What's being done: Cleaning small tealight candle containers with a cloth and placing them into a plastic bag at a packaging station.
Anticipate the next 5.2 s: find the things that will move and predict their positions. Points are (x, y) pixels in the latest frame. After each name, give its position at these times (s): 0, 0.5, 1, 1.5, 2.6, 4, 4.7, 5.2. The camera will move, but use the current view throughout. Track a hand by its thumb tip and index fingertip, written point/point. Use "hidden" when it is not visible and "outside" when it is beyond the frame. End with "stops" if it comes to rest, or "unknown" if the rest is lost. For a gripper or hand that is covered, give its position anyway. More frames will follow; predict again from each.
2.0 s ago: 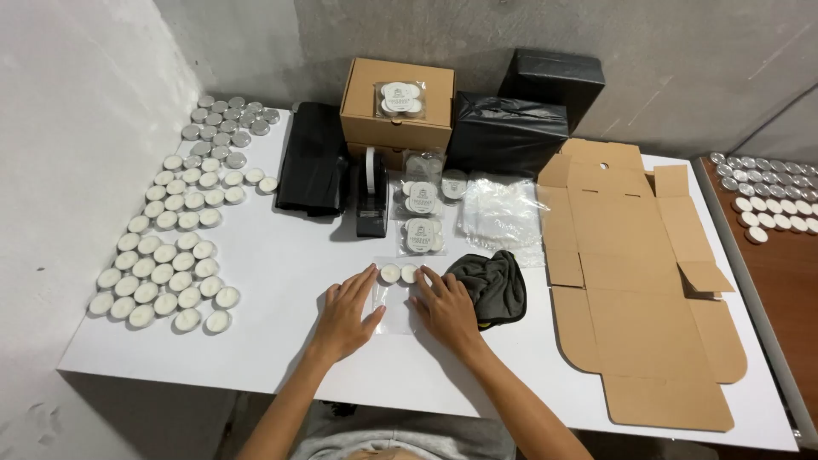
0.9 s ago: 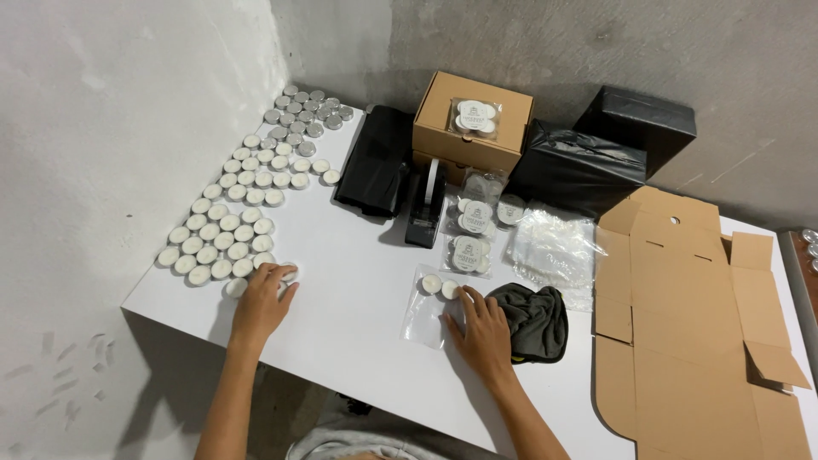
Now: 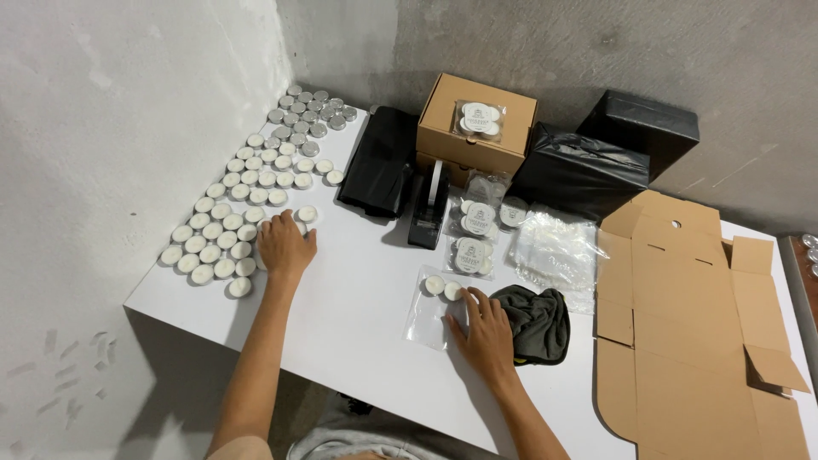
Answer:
white tealight candle in metal cup: (300, 229) (380, 238) (532, 286) (542, 290) (535, 296) stops
dark gray cleaning cloth: (536, 325) (513, 323) (531, 314) (537, 312) (530, 319) stops
left hand: (312, 232)/(288, 214) (386, 250)/(377, 218) (531, 299)/(536, 275) (535, 300)/(541, 280) (531, 303)/(536, 287) (528, 301)/(532, 284) (530, 300)/(535, 286) (529, 307)/(532, 291)
right hand: (449, 314)/(463, 291) (505, 334)/(508, 296) (548, 300)/(547, 293) (548, 299)/(551, 280) (548, 298)/(538, 291) (531, 304)/(529, 300) (532, 303)/(542, 295) (537, 300)/(538, 292)

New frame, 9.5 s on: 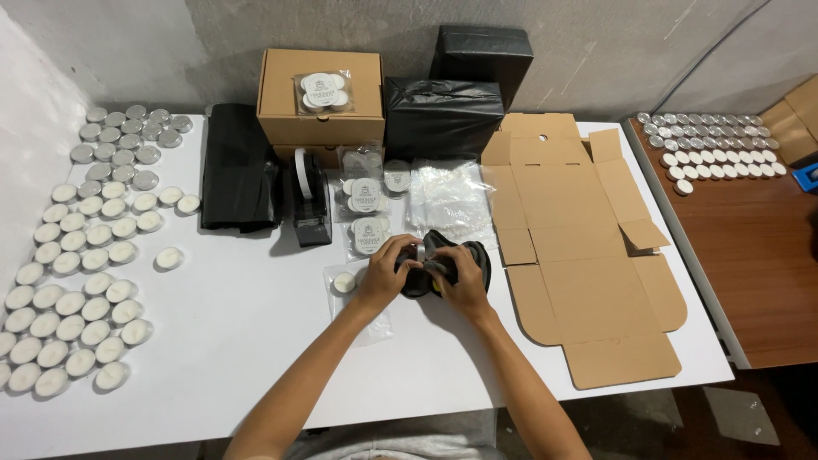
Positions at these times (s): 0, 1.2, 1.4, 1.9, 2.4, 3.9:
white tealight candle in metal cup: (421, 252) (427, 261) (426, 255) (426, 255) (430, 265) (433, 269)
left hand: (420, 257)/(419, 241) (428, 269)/(429, 254) (420, 260)/(424, 245) (428, 263)/(430, 246) (426, 272)/(427, 256) (430, 275)/(432, 257)
right hand: (430, 264)/(435, 254) (440, 253)/(432, 253) (430, 264)/(426, 264) (433, 256)/(434, 255) (441, 250)/(435, 247) (441, 252)/(442, 253)

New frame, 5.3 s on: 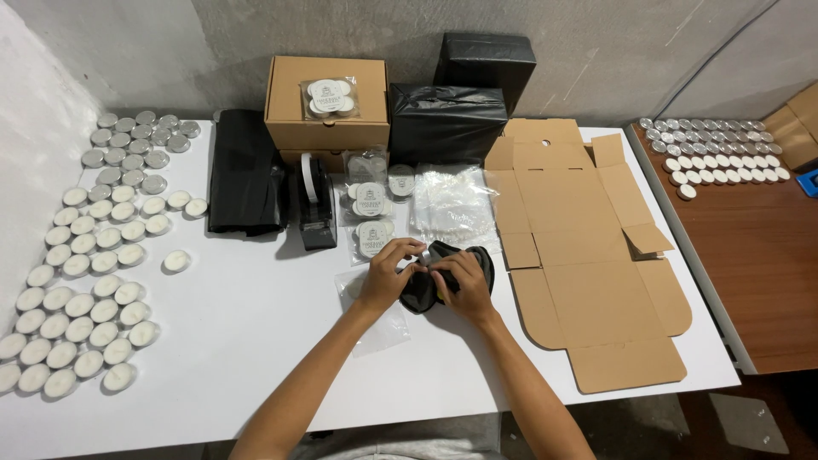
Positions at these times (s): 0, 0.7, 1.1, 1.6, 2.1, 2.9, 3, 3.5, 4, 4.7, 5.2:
right hand: (431, 267)/(430, 268) (443, 258)/(438, 255) (444, 259)/(437, 256) (442, 260)/(435, 259) (435, 263)/(434, 257) (445, 256)/(436, 254) (443, 259)/(435, 250) (433, 270)/(433, 254) (428, 271)/(428, 266) (432, 268)/(432, 252) (449, 254)/(440, 252)

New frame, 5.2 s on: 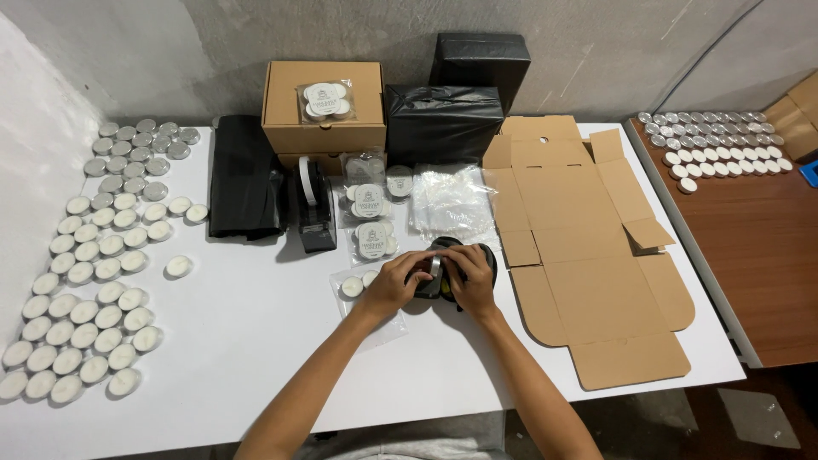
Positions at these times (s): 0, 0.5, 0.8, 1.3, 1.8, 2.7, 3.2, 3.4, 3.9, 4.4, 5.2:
right hand: (448, 253)/(439, 251) (437, 260)/(434, 263) (431, 267)/(430, 267) (438, 260)/(439, 261) (447, 254)/(437, 255) (432, 264)/(435, 268) (444, 256)/(441, 251) (438, 262)/(433, 258) (435, 260)/(434, 260) (439, 258)/(435, 258) (434, 268)/(429, 268)

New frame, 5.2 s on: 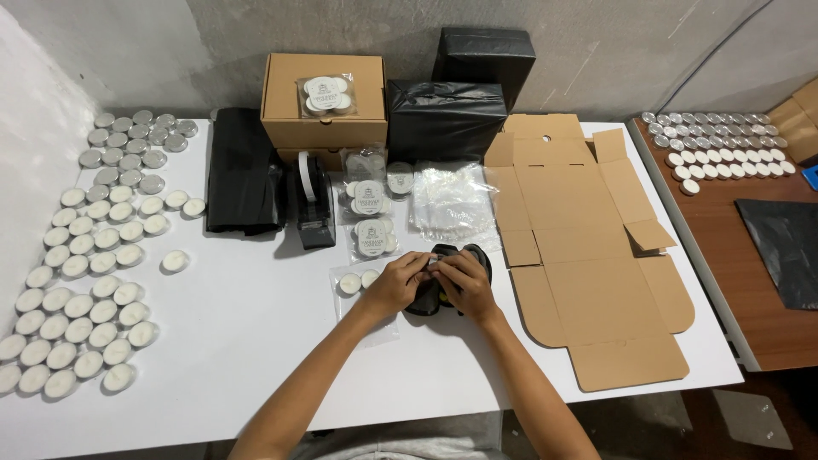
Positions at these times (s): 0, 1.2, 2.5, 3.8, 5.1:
right hand: (434, 266)/(429, 267) (439, 255)/(435, 250) (427, 267)/(428, 270) (441, 258)/(437, 249) (435, 266)/(439, 253)

